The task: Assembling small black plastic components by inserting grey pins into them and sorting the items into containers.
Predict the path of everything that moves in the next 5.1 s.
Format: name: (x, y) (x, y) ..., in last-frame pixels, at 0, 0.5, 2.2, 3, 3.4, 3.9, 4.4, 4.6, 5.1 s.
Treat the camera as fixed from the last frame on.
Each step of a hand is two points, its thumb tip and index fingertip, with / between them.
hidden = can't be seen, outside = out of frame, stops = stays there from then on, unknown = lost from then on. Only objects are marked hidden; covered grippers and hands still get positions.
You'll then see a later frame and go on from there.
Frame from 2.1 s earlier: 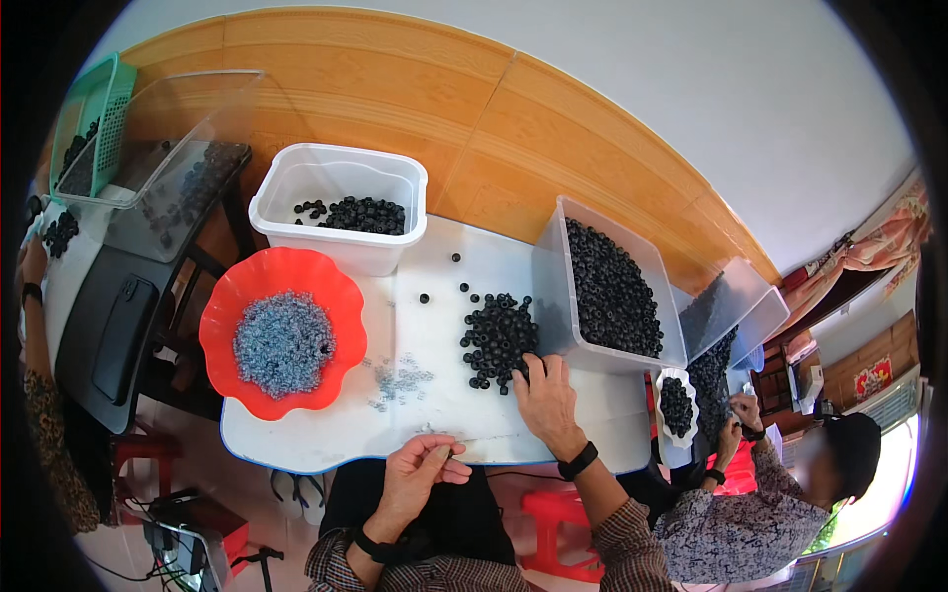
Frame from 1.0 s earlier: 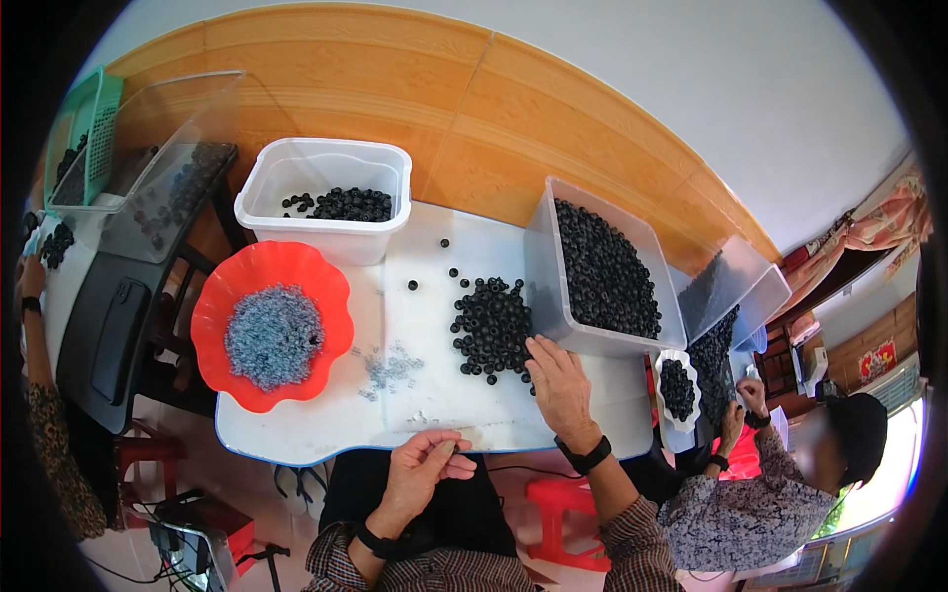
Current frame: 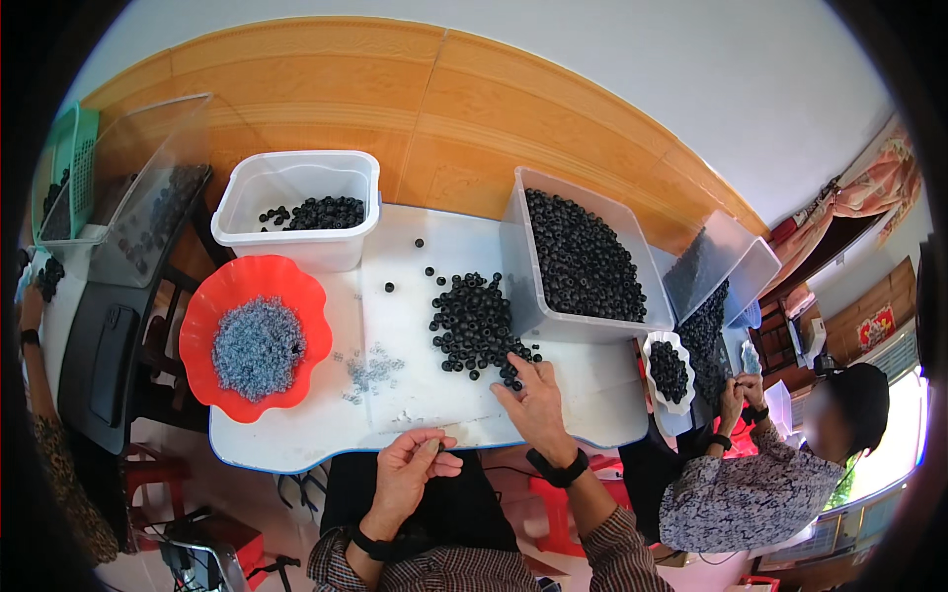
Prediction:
small black plastic cap: hidden hidden (537, 357) (503, 429) (474, 447) (472, 448) (462, 450) stops
right hand: (497, 389)/(513, 358) (501, 398)/(517, 369) (546, 359)/(541, 351) (507, 434)/(506, 421) (480, 453)/(476, 440) (475, 453)/(473, 438) (467, 453)/(468, 444) stops

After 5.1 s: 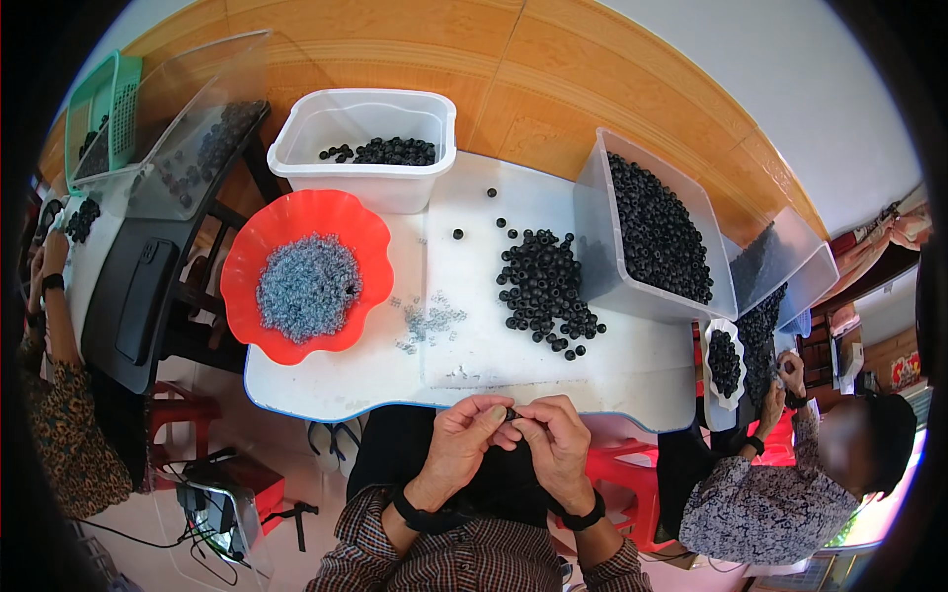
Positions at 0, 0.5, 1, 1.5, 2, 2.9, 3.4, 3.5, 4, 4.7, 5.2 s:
small black plastic cap: (508, 413) (512, 416) (509, 418) (506, 421) (503, 424) (487, 417) (495, 418) (496, 416) (502, 408) (509, 398) (501, 393)
small black plastic cap: (514, 414) (515, 417) (512, 419) (509, 422) (506, 424) (490, 419) (496, 419) (498, 417) (505, 409) (514, 398) (503, 394)
left hand: (493, 409)/(509, 400) (497, 412)/(513, 402) (503, 420)/(511, 409) (508, 424)/(515, 411) (489, 420)/(508, 407) (466, 414)/(493, 406) (484, 414)/(499, 392) (490, 418)/(501, 395) (496, 404)/(502, 383) (492, 407)/(497, 385) (486, 390)/(498, 377)
right hand: (521, 420)/(525, 410) (525, 420)/(527, 410) (511, 433)/(517, 418) (511, 434)/(515, 421) (507, 437)/(526, 423) (478, 458)/(509, 424) (504, 433)/(511, 410) (496, 433)/(500, 406) (495, 419)/(503, 399) (506, 412)/(508, 382) (499, 402)/(506, 369)

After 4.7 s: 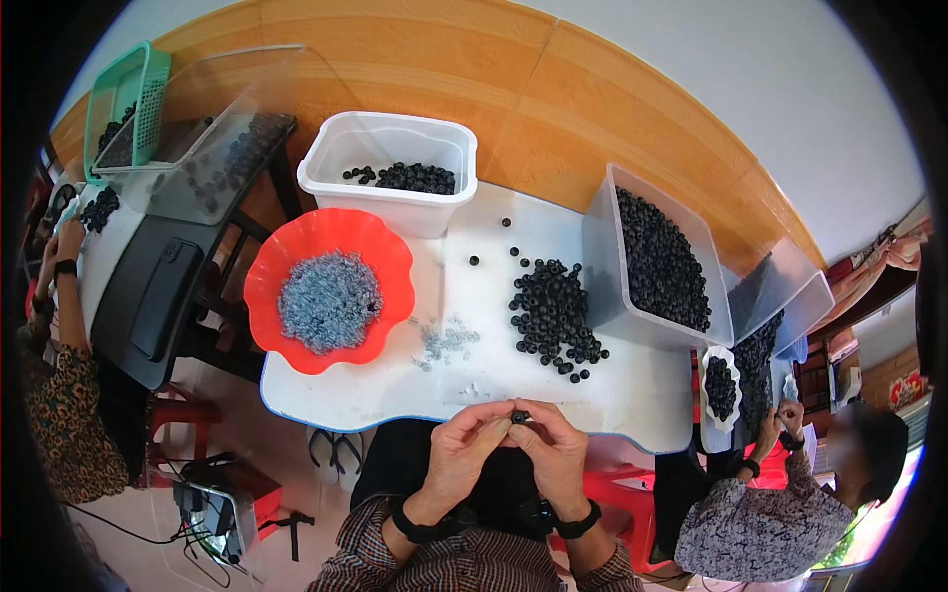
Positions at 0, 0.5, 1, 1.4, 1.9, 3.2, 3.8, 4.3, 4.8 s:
small black plastic cap: (518, 416) (511, 410) (462, 249) hidden hidden hidden hidden hidden hidden
small black plastic cap: (523, 416) (513, 412) (464, 251) hidden hidden hidden hidden hidden hidden
small black plastic cap: hidden hidden hidden hidden hidden (562, 369) hidden hidden (535, 406)
left hand: (501, 424)/(507, 403) (497, 408)/(508, 396) (446, 243)/(461, 250) (423, 184)/(436, 189) (464, 367)/(455, 361) (537, 415)/(535, 415) (563, 380)/(558, 369) (553, 382)/(552, 370) (533, 417)/(539, 398)
right hand: (515, 429)/(518, 401) (508, 420)/(517, 388) (518, 430)/(519, 420) (520, 440)/(523, 431) (509, 437)/(509, 429) (544, 427)/(545, 417) (560, 428)/(561, 424) (557, 419)/(561, 413) (582, 526)/(567, 531)

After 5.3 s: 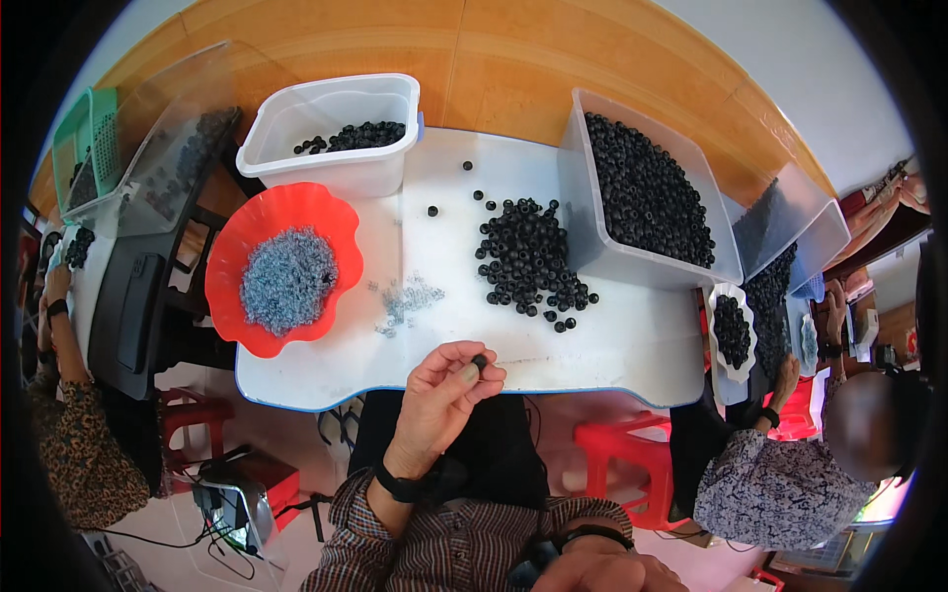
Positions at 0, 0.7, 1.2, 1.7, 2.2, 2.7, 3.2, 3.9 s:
small grey pin: hidden hidden (558, 387) (563, 376) (570, 375) (550, 375) (516, 388) (514, 384)
small black plastic cap: (478, 361) (511, 335) (530, 320) hidden hidden hidden hidden hidden
small black plastic cap: (558, 326) (558, 326) (558, 326) (546, 341) (533, 357) (519, 373) (499, 382) (505, 381)
left hand: (470, 371)/(480, 348) (518, 355)/(520, 346) (544, 322)/(536, 314) (566, 331)/(562, 321) (574, 334)/(567, 324) (519, 386)/(522, 362) (502, 392)/(502, 371) (495, 383)/(502, 361)
right hand: outside outside (567, 388)/(566, 384) (573, 375)/(572, 371) (580, 376)/(577, 372) (561, 378)/(558, 370) (528, 389)/(523, 377) (528, 387)/(524, 378)

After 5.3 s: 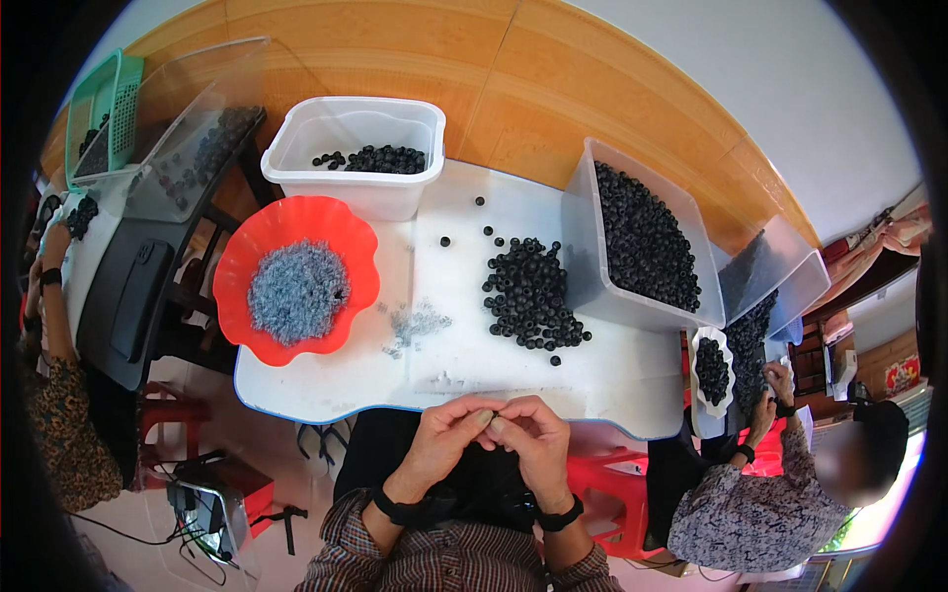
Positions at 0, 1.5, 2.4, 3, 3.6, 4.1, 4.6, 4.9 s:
small black plastic cap: (493, 416) (440, 401) (445, 399) (447, 400) (448, 401) (452, 400) (466, 407) (463, 406)
small black plastic cap: hidden hidden hidden hidden (534, 340) (545, 374) (537, 366) (544, 362)
left hand: (484, 412)/(501, 403) (428, 396)/(444, 385) (433, 397)/(447, 386) (434, 397)/(448, 386) (434, 398)/(448, 388) (440, 398)/(454, 387) (453, 403)/(467, 394) (451, 403)/(466, 394)
right hand: (500, 423)/(503, 413) (515, 365)/(517, 359) (571, 365)/(570, 359) (547, 333)/(548, 331) (542, 332)/(548, 332) (550, 376)/(546, 370) (539, 369)/(535, 359) (545, 365)/(543, 355)

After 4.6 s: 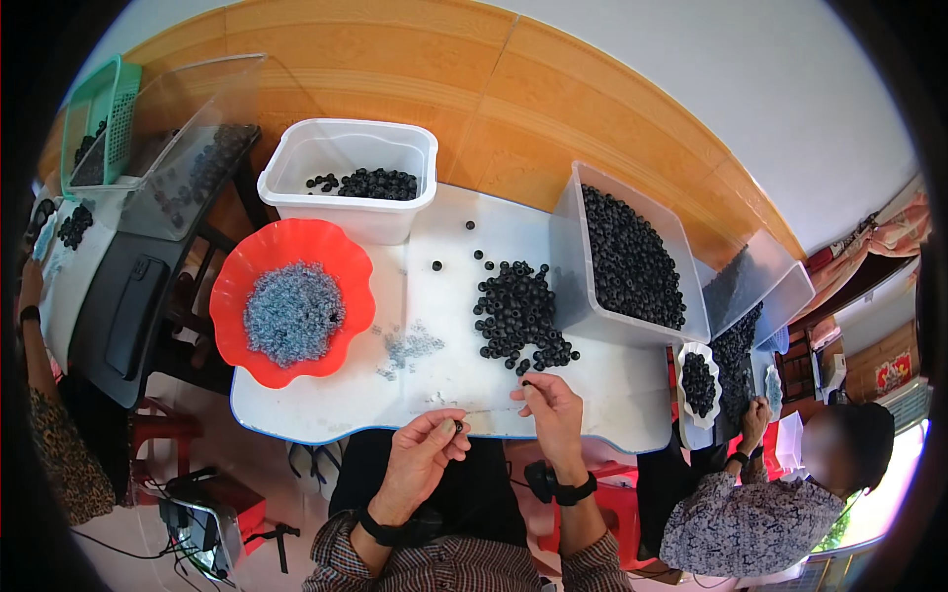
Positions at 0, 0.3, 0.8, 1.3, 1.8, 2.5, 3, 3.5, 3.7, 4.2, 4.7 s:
small black plastic cap: (458, 426) (455, 425) (458, 427) (462, 428) (475, 431) (470, 430) (474, 430) (479, 438) (476, 438) (470, 438) (463, 437)
small black plastic cap: (526, 385) (532, 381) (548, 381) (533, 397) (493, 429) (480, 432) (483, 433) (483, 439) stops
left hand: (445, 423)/(459, 414) (444, 423)/(457, 413) (446, 423)/(460, 414) (451, 424)/(465, 416) (461, 426)/(478, 417) (455, 424)/(473, 416) (461, 430)/(476, 418) (468, 436)/(479, 425) (473, 439)/(480, 428) (476, 441)/(483, 431) (449, 432)/(469, 424)
right hand: (527, 388)/(523, 378) (534, 384)/(531, 375) (551, 383)/(549, 375) (538, 402)/(534, 391) (496, 434)/(494, 420) (483, 438)/(483, 425) (487, 438)/(487, 425) (487, 443)/(488, 432) (483, 448)/(485, 437) (478, 453)/(483, 439) (488, 456)/(494, 437)

